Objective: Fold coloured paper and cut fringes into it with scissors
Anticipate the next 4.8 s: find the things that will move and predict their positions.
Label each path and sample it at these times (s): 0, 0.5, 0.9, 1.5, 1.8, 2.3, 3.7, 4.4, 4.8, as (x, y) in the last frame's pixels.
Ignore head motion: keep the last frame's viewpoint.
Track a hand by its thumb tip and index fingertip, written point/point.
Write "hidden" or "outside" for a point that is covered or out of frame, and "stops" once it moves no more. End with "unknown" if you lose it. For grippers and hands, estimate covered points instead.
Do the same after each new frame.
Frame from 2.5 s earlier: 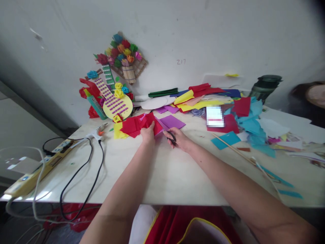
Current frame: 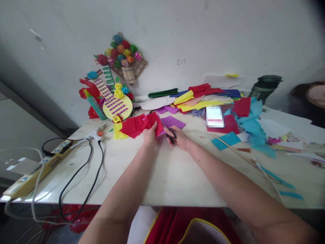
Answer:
black-handled scissors: (168, 131) (168, 131) (168, 131) (167, 131) (167, 129) (166, 126) stops
right hand: (164, 128)/(168, 132) (164, 126)/(168, 131) (164, 126)/(168, 131) (163, 128)/(168, 130) (165, 127)/(167, 131) (162, 124)/(166, 129) (160, 125)/(165, 127) stops

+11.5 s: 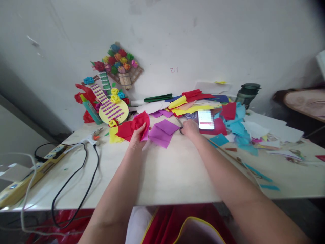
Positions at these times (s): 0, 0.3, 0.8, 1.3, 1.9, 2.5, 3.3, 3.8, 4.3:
black-handled scissors: (182, 127) (188, 130) stops
red paper square: hidden (141, 122) (150, 127) (157, 131) (162, 135) (163, 138) (162, 138) (163, 139) (165, 132)
purple paper sheet: hidden (147, 136) (155, 141) (162, 149) (163, 155) (165, 158) (167, 161) (169, 163) (167, 159)
folded purple paper piece: (168, 127) (165, 126) (169, 120) (172, 127) stops
purple paper offcut: (159, 138) (159, 137) (167, 128) hidden hidden hidden hidden hidden hidden
right hand: (182, 128)/(184, 125) (170, 130)/(172, 127) (178, 124)/(177, 122) (163, 125)/(165, 122) (169, 128)/(170, 128) (170, 126)/(171, 128) (169, 128)/(172, 125) (170, 128)/(176, 133) (176, 125)/(177, 125)

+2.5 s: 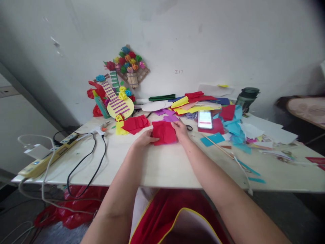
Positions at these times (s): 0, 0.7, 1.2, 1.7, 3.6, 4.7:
red paper square: (164, 133) (163, 132) (164, 133) (166, 128) (164, 132) (163, 141)
purple paper sheet: (163, 141) (165, 144) (166, 145) (165, 142) (155, 128) (155, 128)
left hand: (161, 140)/(162, 132) (161, 138)/(162, 132) (161, 141)/(162, 133) (159, 130)/(156, 132) (155, 127)/(156, 133) (158, 134)/(160, 131)
right hand: (171, 122)/(171, 124) (170, 124)/(173, 122) (171, 124)/(176, 129) (177, 122)/(177, 122) (168, 124)/(171, 129) (166, 132)/(164, 129)

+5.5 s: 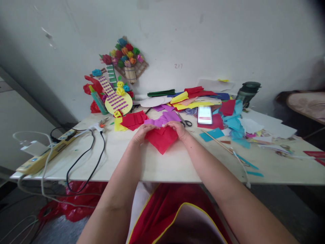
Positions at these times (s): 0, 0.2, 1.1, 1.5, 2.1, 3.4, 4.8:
right hand: (168, 125)/(165, 126) (164, 125)/(164, 125) (161, 131)/(164, 133) (161, 129)/(166, 132) (161, 129)/(165, 132) (163, 127)/(164, 129) (166, 129)/(159, 128)

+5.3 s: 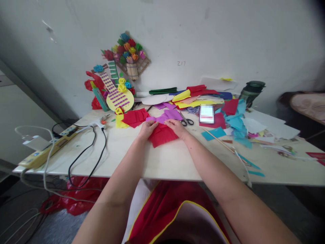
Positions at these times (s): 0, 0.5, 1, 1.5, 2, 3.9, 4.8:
red paper square: (162, 135) (163, 136) (163, 138) (163, 129) (165, 123) (164, 129) (163, 131)
left hand: (160, 123)/(153, 128) (163, 125)/(161, 128) (163, 125)/(161, 127) (158, 119)/(157, 123) unknown
right hand: (166, 122)/(163, 125) (164, 125)/(169, 130) (163, 126)/(166, 130) (170, 117)/(168, 121) (164, 124)/(163, 120) unknown

